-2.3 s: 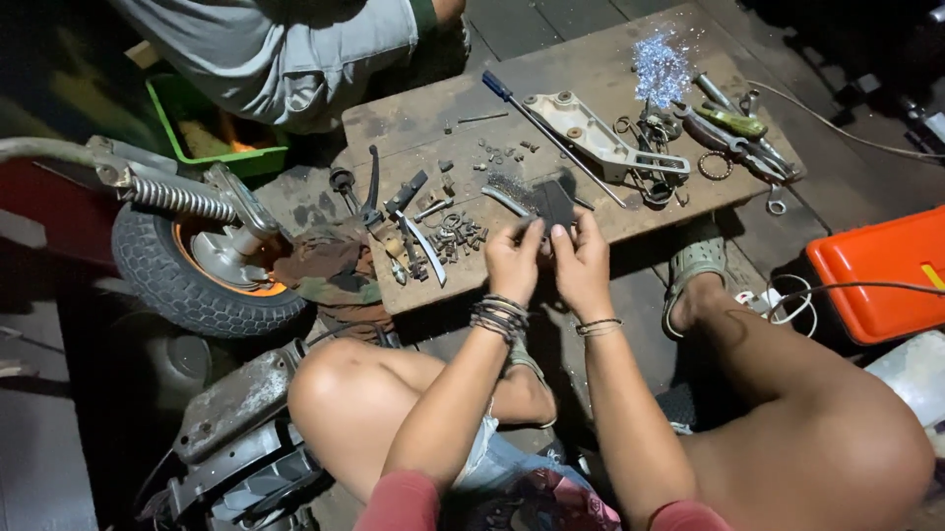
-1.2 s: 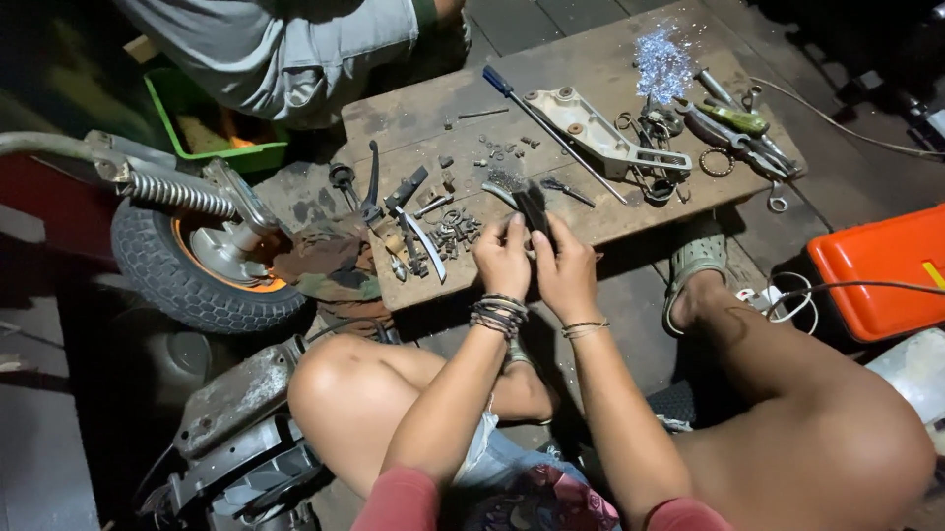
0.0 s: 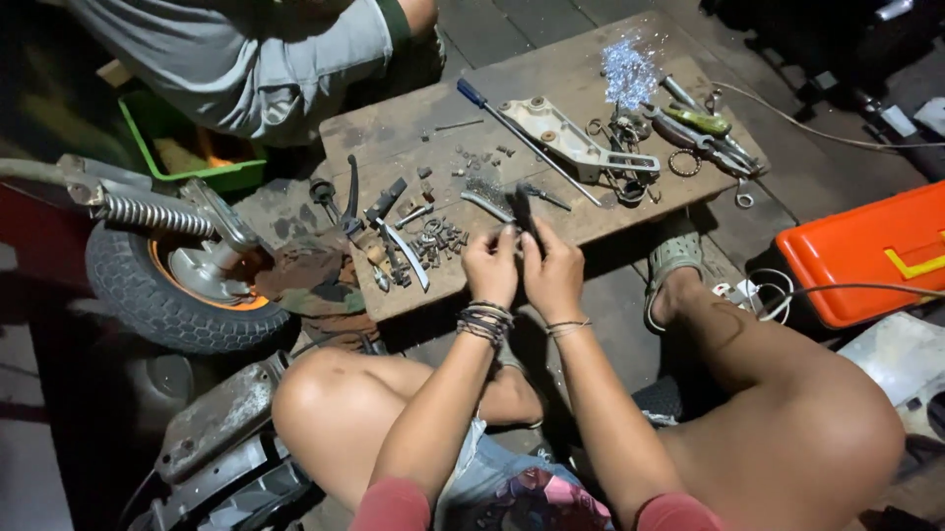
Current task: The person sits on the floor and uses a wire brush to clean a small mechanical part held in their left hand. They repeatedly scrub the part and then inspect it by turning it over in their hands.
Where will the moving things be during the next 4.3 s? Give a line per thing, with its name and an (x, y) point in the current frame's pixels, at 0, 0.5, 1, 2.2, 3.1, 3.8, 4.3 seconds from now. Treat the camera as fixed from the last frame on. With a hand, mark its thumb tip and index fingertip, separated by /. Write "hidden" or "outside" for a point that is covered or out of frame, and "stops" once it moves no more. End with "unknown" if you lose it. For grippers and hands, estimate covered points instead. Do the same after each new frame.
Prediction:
dark folded sandpaper piece: (523, 211) (510, 216) (508, 216) (513, 219) (532, 234) (537, 228) (534, 218)
right hand: (530, 240)/(529, 219) (518, 244)/(514, 220) (518, 244)/(515, 221) (521, 250)/(516, 224) (537, 264)/(535, 239) (542, 257)/(540, 231) (537, 246)/(536, 221)

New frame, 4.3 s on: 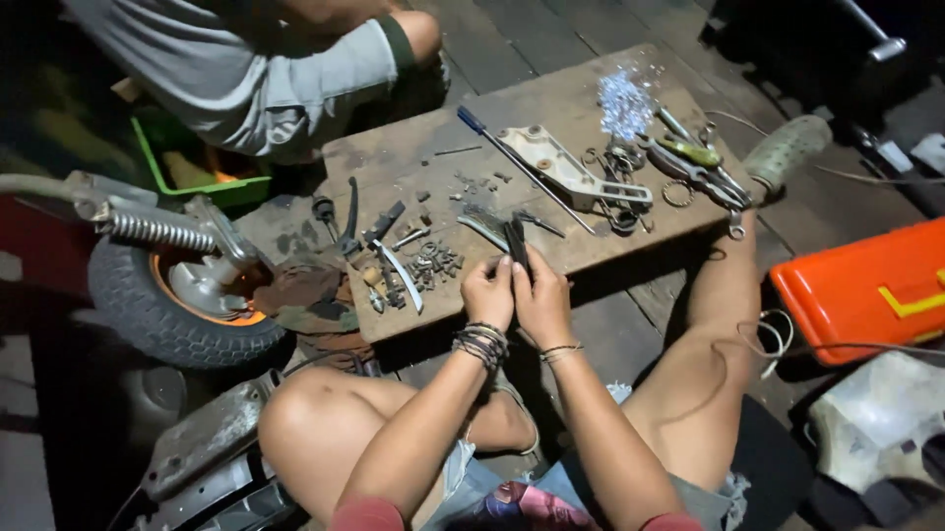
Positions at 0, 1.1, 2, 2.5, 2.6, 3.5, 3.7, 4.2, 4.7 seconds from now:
dark folded sandpaper piece: (515, 242) (497, 246) (499, 254) (508, 247) (503, 259) (505, 253) (504, 253) (503, 255) (507, 247)
left hand: (507, 259)/(507, 263) (490, 263)/(490, 266) (488, 256)/(490, 258) (506, 263)/(510, 263) (489, 254)/(492, 253) (497, 258)/(500, 258) (491, 255)/(495, 255) (492, 260)/(495, 260) (503, 266)/(504, 266)

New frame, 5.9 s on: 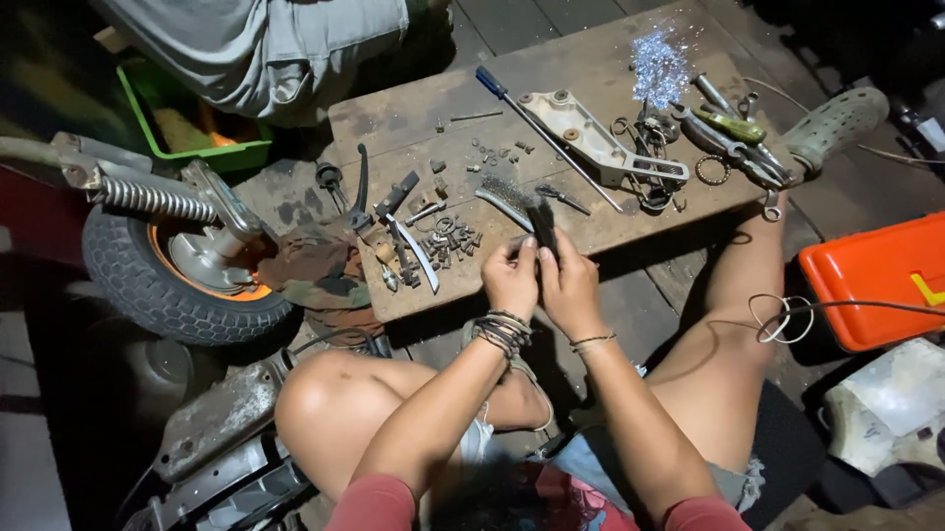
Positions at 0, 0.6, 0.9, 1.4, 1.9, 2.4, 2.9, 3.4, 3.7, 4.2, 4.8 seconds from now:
small metal part: (529, 240) (523, 239) (517, 235) (509, 236) (520, 241) (522, 241) (513, 231) (514, 236) (515, 233) (513, 236) (524, 243)
left hand: (529, 241)/(530, 241) (525, 240)/(526, 239) (517, 235)/(518, 235) (510, 233)/(512, 234) (521, 241)/(522, 242) (523, 241)/(524, 241) (513, 227)/(513, 228) (517, 237)/(517, 237) (515, 235)/(516, 235) (513, 235)/(517, 235) (526, 241)/(527, 243)
right hand: (547, 252)/(546, 227) (542, 259)/(540, 233) (537, 261)/(535, 235) (533, 266)/(530, 240) (538, 251)/(537, 226) (537, 252)/(537, 226) (539, 261)/(535, 233) (536, 263)/(535, 236) (536, 263)/(534, 236) (534, 256)/(532, 232) (541, 250)/(538, 225)

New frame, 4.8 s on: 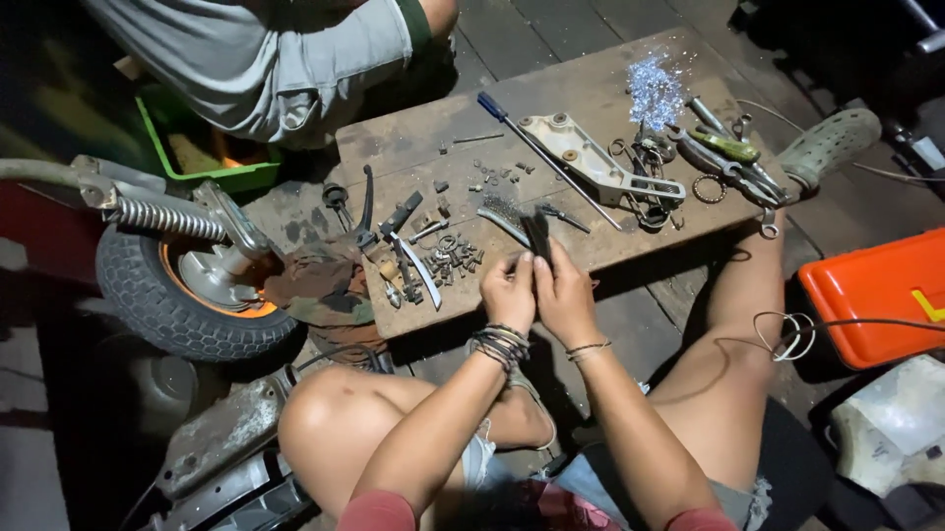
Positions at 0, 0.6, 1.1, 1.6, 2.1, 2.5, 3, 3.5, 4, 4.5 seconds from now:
dark folded sandpaper piece: (537, 236) (543, 255) (552, 241) (562, 257) (569, 249) (576, 247) (566, 250) (554, 252) (561, 236) (568, 251)
small metal part: (526, 255) (473, 224) (535, 255) (542, 250) (553, 254) (556, 258) (547, 255) (536, 251) (544, 258) (512, 234)
left hand: (527, 253)/(528, 255) (477, 226)/(481, 229) (537, 256)/(538, 258) (542, 249)/(547, 251) (553, 259)/(555, 258) (562, 262)/(564, 262) (547, 255)/(553, 258) (535, 252)/(540, 252) (550, 256)/(553, 259) (520, 233)/(524, 238)
right hand: (542, 263)/(539, 238) (549, 281)/(549, 258) (556, 268)/(554, 246) (569, 286)/(563, 255) (571, 273)/(568, 247) (575, 272)/(574, 249) (567, 276)/(564, 254) (558, 278)/(556, 250) (562, 264)/(561, 239) (569, 278)/(568, 249)

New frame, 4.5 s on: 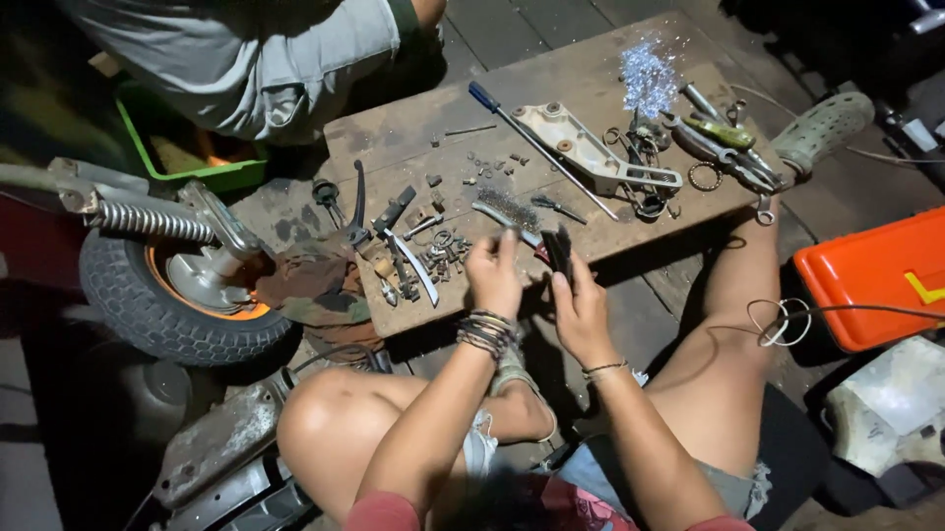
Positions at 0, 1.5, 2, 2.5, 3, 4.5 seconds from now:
dark folded sandpaper piece: (558, 251) (594, 241) (562, 256) (586, 256) (567, 263) (579, 266)
small metal part: (502, 236) (524, 255) (523, 253) (531, 253) stops
left hand: (510, 234)/(514, 239) (532, 249)/(535, 253) (530, 251)/(533, 254) (542, 253)/(544, 259) stops
right hand: (560, 278)/(558, 249) (600, 259)/(593, 249) (569, 274)/(581, 264) (589, 274)/(598, 270) (570, 273)/(564, 254) (580, 273)/(567, 270)

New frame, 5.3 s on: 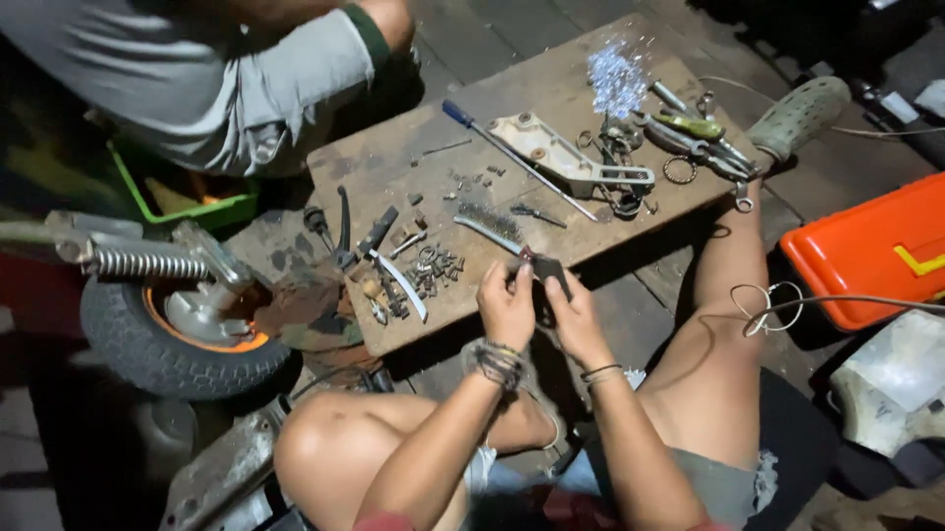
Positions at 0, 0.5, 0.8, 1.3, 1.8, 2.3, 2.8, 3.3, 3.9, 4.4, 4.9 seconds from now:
small metal part: (518, 267) (511, 269) (533, 272) (502, 261) (515, 271) (535, 277) (511, 263) (513, 271) (516, 273) (508, 271) (500, 257)
left hand: (529, 267)/(525, 278) (522, 266)/(527, 271) (544, 273)/(549, 279) (510, 257)/(516, 260) (525, 271)/(529, 274) (542, 278)/(547, 281) (520, 259)/(521, 263) (522, 269)/(523, 272) (527, 273)/(529, 275) (517, 266)/(525, 272) (510, 253)/(517, 261)
right hand: (551, 278)/(539, 268) (562, 274)/(560, 254) (560, 277)/(556, 259) (554, 280)/(548, 265) (550, 279)/(536, 269) (565, 273)/(557, 268) (562, 277)/(554, 261) (556, 278)/(550, 264) (552, 279)/(537, 295) (561, 278)/(557, 264) (554, 285)/(553, 261)

